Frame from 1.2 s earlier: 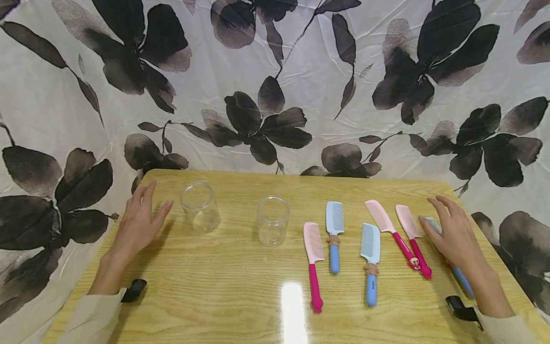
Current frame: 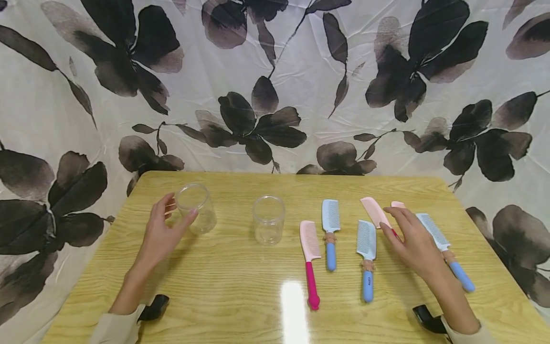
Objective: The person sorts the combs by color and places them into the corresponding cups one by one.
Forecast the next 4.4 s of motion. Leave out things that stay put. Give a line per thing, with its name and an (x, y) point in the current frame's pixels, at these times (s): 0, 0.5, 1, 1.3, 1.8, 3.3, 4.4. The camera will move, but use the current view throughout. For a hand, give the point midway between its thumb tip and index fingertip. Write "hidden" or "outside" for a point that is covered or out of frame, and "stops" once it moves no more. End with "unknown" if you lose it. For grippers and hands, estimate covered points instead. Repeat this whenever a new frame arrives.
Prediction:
pink comb with magenta handle: (309, 264) (309, 264) (309, 264) (309, 264) (309, 264) (316, 262) (314, 238)
left hand: (179, 202) (187, 200) stops
right hand: (373, 218) (347, 221) (321, 229) (308, 234) (296, 244) (300, 243) (300, 224)

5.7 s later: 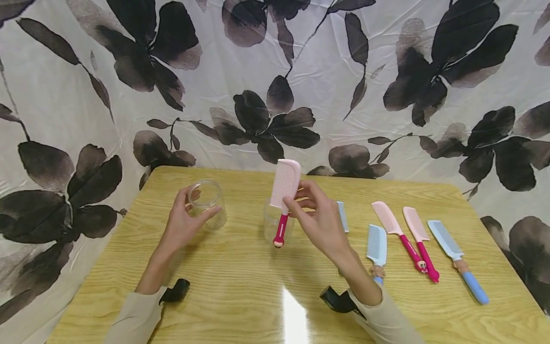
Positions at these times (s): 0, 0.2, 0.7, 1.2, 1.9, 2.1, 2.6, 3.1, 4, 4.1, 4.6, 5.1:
pink comb with magenta handle: (284, 205) (280, 201) (274, 180) (263, 168) (239, 158) (235, 158) (224, 168) (218, 175) (210, 190) stops
right hand: (279, 196) (274, 190) (273, 172) (263, 160) (240, 152) (233, 152) (221, 161) (214, 169) (212, 178) (213, 178) (219, 179) (233, 182)

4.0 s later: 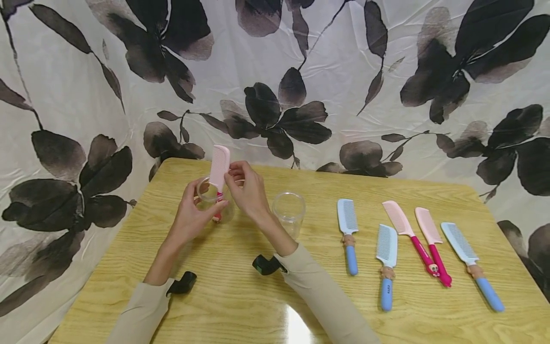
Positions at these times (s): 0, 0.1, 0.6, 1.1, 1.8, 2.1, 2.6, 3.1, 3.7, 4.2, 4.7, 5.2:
pink comb with magenta handle: (413, 237) (413, 237) (413, 237) (413, 237) (413, 237) (413, 237) (413, 237) (413, 237) (413, 237) (413, 237) (413, 237) (402, 221)
right hand: (220, 171) (222, 172) (228, 173) (242, 176) (278, 178) (294, 180) (320, 184) (343, 189) (374, 192) (388, 195) (394, 202) (393, 209)

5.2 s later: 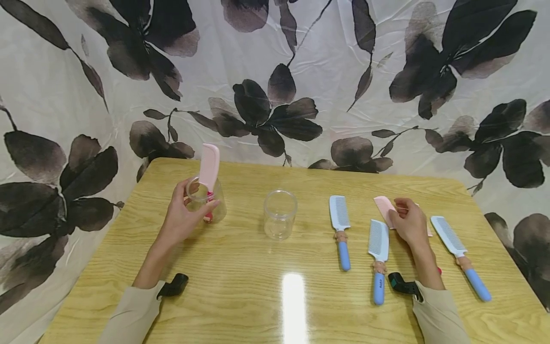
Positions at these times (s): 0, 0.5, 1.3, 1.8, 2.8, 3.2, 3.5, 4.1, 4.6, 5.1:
pink comb with magenta handle: (390, 218) (393, 220) (401, 230) (406, 226) hidden hidden hidden hidden (328, 247) (301, 212)
right hand: (384, 205) (383, 206) (388, 205) (396, 198) (392, 189) (379, 190) (368, 194) (345, 203) (323, 211) (297, 206)

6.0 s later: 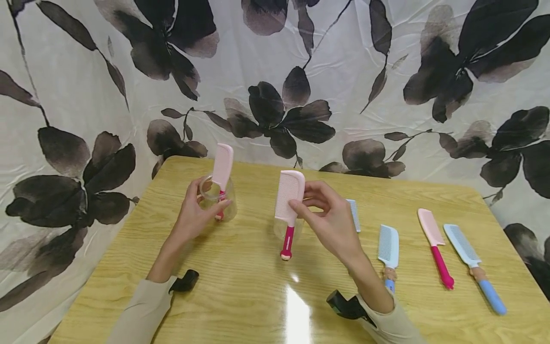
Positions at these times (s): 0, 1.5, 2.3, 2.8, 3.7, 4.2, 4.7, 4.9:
pink comb with magenta handle: (290, 217) (262, 169) (245, 156) (229, 161) (217, 178) (215, 184) stops
right hand: (285, 197) (263, 152) (249, 144) (230, 150) (213, 163) (213, 167) (222, 169) (228, 170)

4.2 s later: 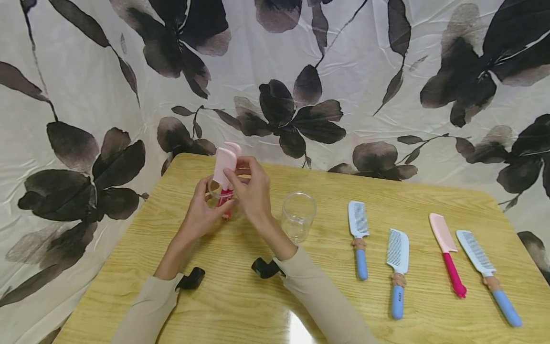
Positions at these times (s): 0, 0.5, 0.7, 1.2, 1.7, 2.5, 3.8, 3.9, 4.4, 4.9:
right hand: (222, 166) (231, 168) (238, 169) (258, 176) (283, 183) (335, 189) (405, 197) (409, 199) (418, 212) (424, 226)

